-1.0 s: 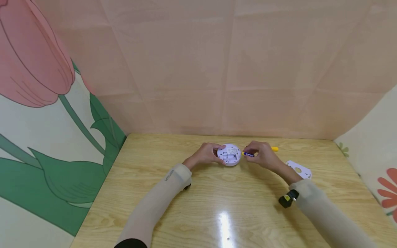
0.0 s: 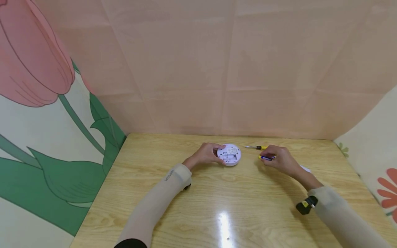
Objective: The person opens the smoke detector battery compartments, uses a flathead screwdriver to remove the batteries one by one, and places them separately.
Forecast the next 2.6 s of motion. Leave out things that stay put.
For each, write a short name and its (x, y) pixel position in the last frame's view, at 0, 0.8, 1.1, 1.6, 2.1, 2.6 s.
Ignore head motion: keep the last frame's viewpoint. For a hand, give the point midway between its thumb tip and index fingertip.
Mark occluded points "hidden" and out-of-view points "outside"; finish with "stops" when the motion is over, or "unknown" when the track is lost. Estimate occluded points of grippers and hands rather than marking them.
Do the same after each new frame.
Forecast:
right hand: (269, 158) (274, 163) (273, 163) (273, 165) (274, 164) (277, 164)

